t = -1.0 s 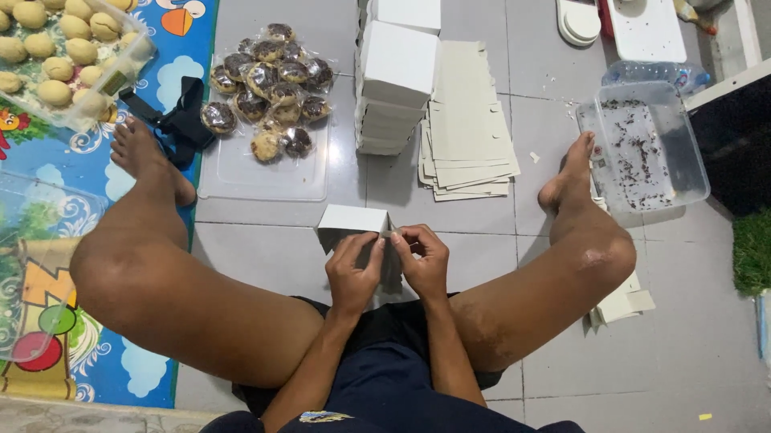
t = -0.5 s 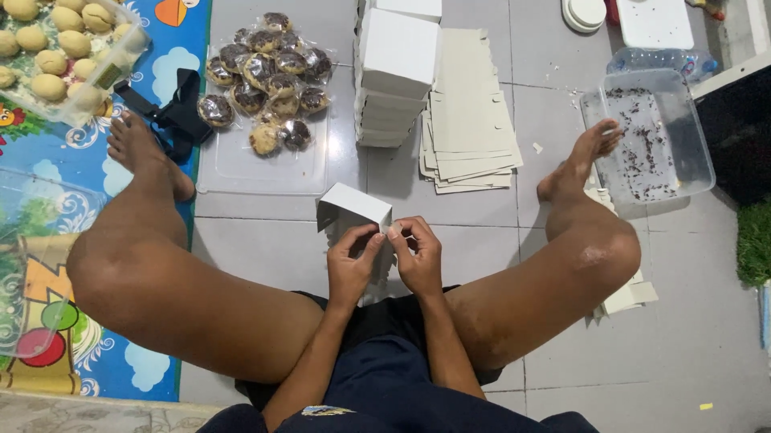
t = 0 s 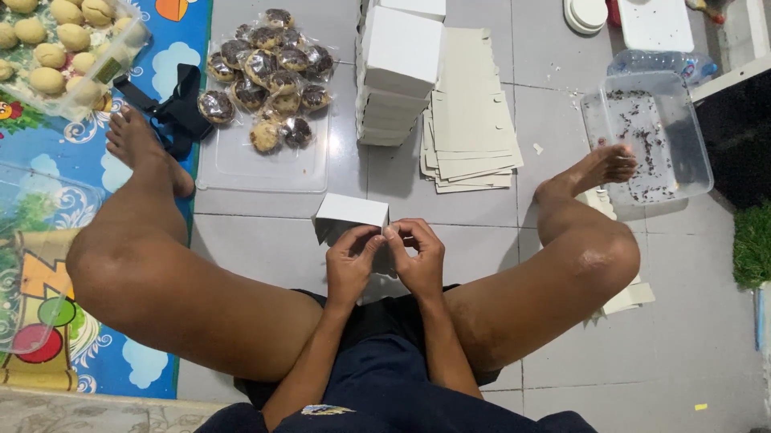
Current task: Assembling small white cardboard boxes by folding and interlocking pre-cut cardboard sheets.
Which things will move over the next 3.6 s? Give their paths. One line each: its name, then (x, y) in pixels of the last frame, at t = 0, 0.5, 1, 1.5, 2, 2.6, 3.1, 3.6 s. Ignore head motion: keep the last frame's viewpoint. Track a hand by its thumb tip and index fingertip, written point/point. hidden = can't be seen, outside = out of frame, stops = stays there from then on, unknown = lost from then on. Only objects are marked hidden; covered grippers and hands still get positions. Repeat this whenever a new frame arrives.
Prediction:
white pre-cut cardboard box blank: (353, 221) (366, 213) (373, 208) (390, 203) (376, 218) (372, 216) (372, 219) (376, 215)
left hand: (382, 233)/(378, 226) (380, 237)/(388, 225) (403, 254)/(397, 226) (367, 250)/(376, 272) (337, 232)/(335, 225) (348, 230)/(314, 212) (345, 232)/(330, 204) (344, 233)/(347, 201)
right hand: (387, 228)/(388, 228) (389, 229)/(396, 226) (400, 230)/(407, 238) (481, 233)/(436, 213) (406, 239)/(424, 201) (401, 261)/(413, 207) (417, 252)/(417, 208) (407, 241)/(408, 203)

